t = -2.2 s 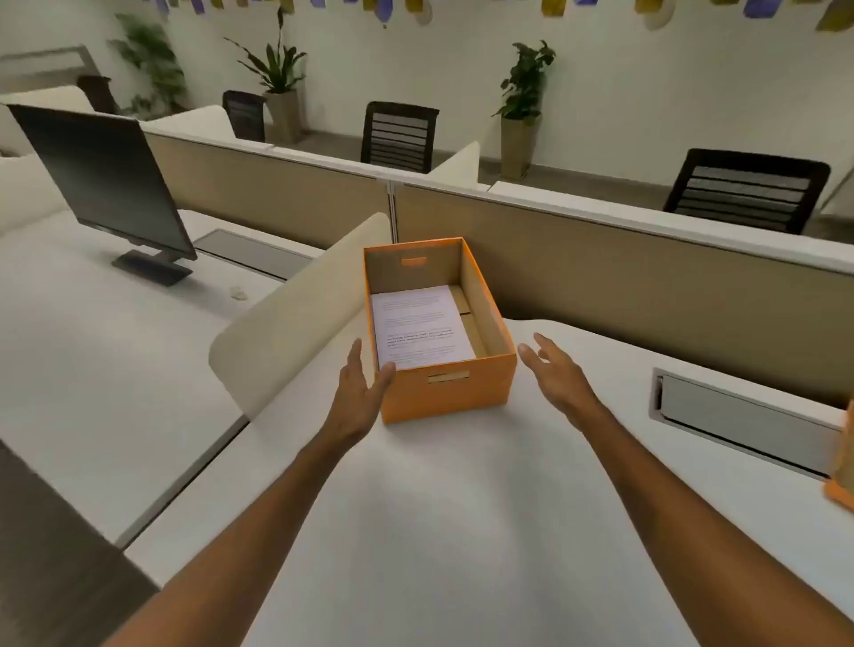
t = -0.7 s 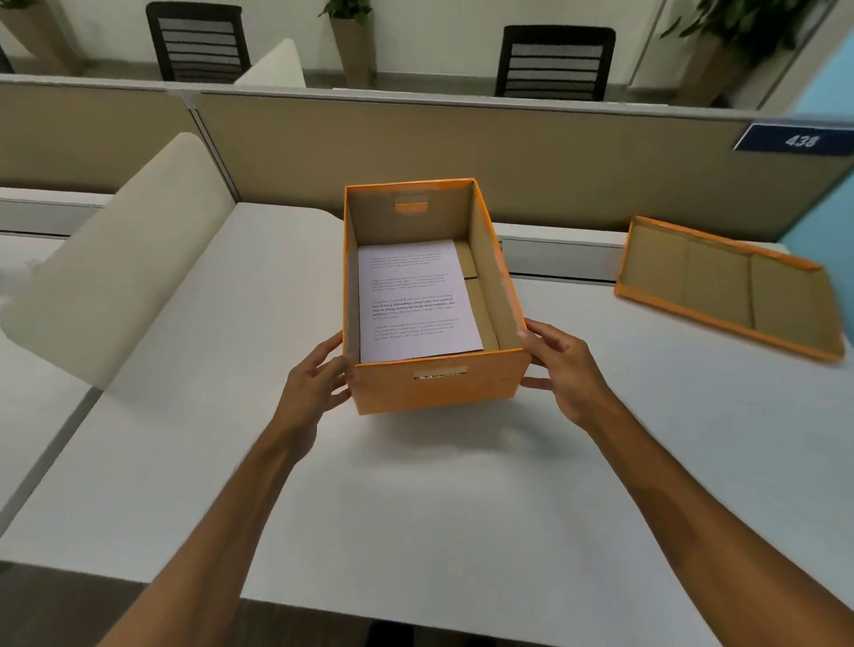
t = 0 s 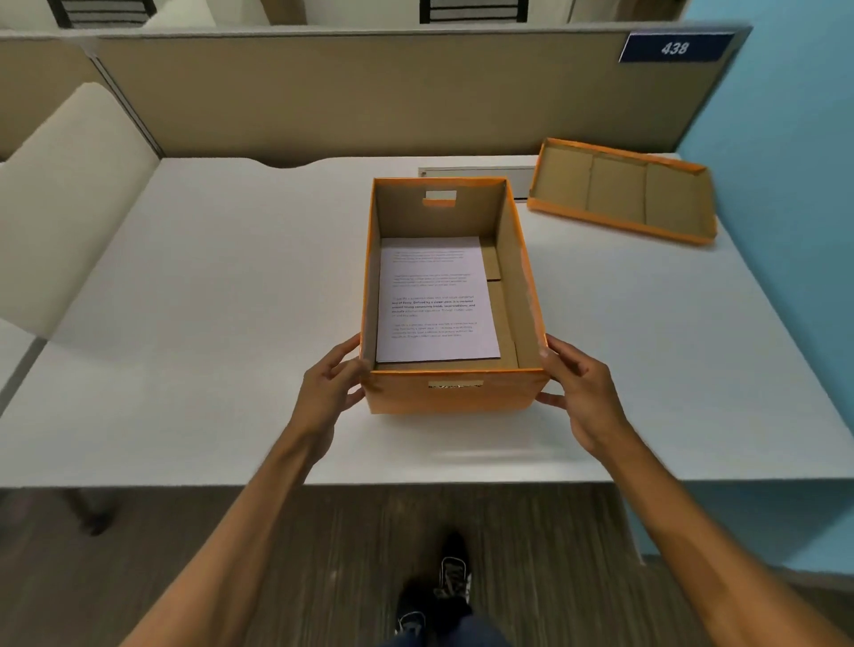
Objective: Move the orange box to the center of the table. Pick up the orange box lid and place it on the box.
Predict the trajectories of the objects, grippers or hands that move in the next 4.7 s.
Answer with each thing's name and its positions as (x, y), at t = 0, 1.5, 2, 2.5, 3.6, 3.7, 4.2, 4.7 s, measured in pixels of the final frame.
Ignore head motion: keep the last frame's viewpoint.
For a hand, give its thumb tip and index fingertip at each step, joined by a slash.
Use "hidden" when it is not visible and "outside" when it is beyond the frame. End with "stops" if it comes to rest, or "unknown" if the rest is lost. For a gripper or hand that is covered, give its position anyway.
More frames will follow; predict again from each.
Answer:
orange cardboard box: (451, 296) (387, 312) stops
orange box lid: (621, 191) (621, 191) (621, 191) (621, 191) (631, 175) (635, 168) (649, 160) (641, 176)
left hand: (367, 356)/(366, 335) (588, 328)/(562, 276) (680, 253)/(645, 214) (609, 200)/(575, 179) (573, 184)/(543, 169) (579, 178)/(549, 156) (601, 154)/(564, 124) (617, 147)/(571, 104)
right hand: (544, 347)/(540, 330) (690, 317)/(685, 301) (775, 251)/(763, 244) (712, 223)/(721, 217) (719, 224)/(720, 214) (722, 225)/(724, 216) (742, 216)/(765, 196) (705, 270)/(718, 254)

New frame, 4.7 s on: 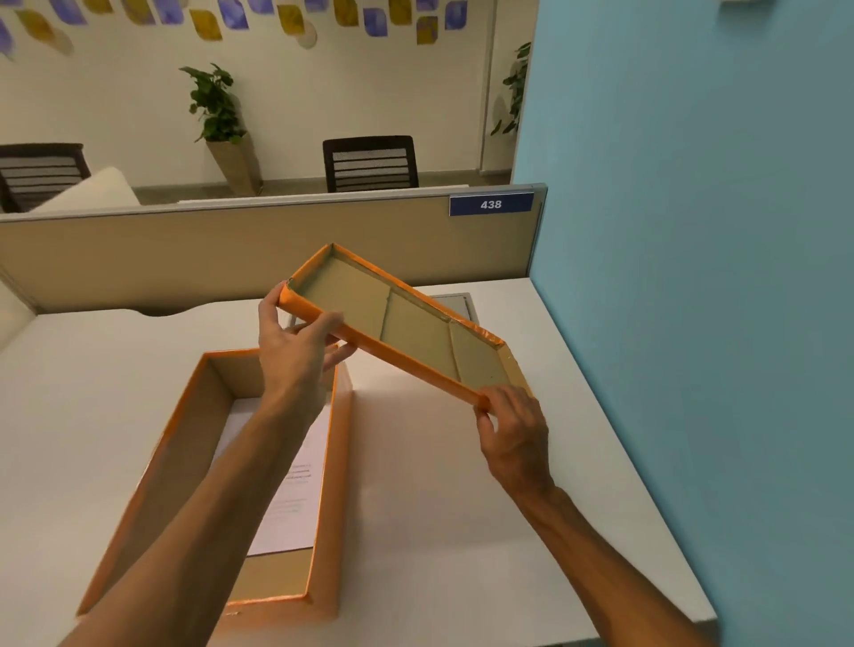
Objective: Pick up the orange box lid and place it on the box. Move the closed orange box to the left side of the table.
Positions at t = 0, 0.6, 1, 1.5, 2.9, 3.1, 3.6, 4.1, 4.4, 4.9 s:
orange box lid: (407, 327) (336, 260) (306, 270) (238, 387) (227, 464) (228, 465) (237, 463) (258, 465) stops
left hand: (340, 317)/(296, 284) (270, 331)/(246, 312) (193, 372)/(216, 353) (105, 434)/(127, 427) (104, 523)/(124, 520) (107, 528)/(127, 522) (134, 511)/(132, 477) (169, 379)/(174, 385) stops
right hand: (476, 410)/(483, 393) (412, 358)/(426, 342) (379, 350)/(413, 323) (322, 428)/(344, 410) (306, 500)/(320, 481) (304, 502)/(321, 482) (308, 480)/(331, 454) (308, 373)/(328, 353) (314, 374)/(333, 355) (302, 379)/(331, 353)

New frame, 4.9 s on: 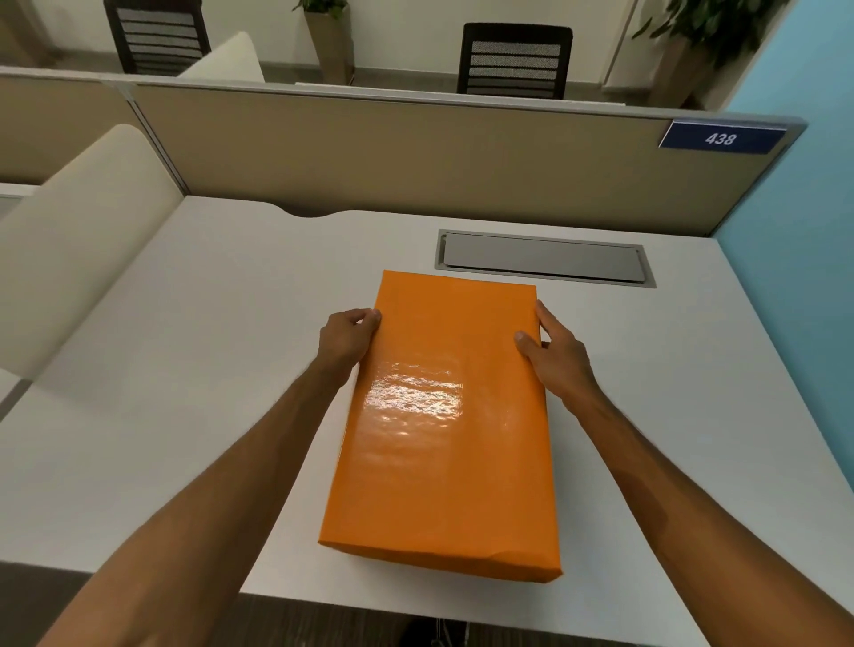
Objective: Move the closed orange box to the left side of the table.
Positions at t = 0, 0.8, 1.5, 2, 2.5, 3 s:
orange cardboard box: hidden (436, 567) (369, 488) (244, 402) (155, 324) (149, 305)
orange box lid: (451, 407) (450, 412) (352, 336) (240, 275) (167, 223) (161, 211)
left hand: (376, 308)/(369, 310) (366, 431)/(356, 396) (260, 367)/(257, 343) (148, 295)/(149, 283) (86, 220)/(97, 220) (88, 212)/(97, 211)
right hand: (518, 330)/(542, 303) (528, 443)/(542, 401) (432, 348)/(449, 313) (299, 282)/(329, 264) (211, 230)/(247, 222) (201, 216)/(237, 209)

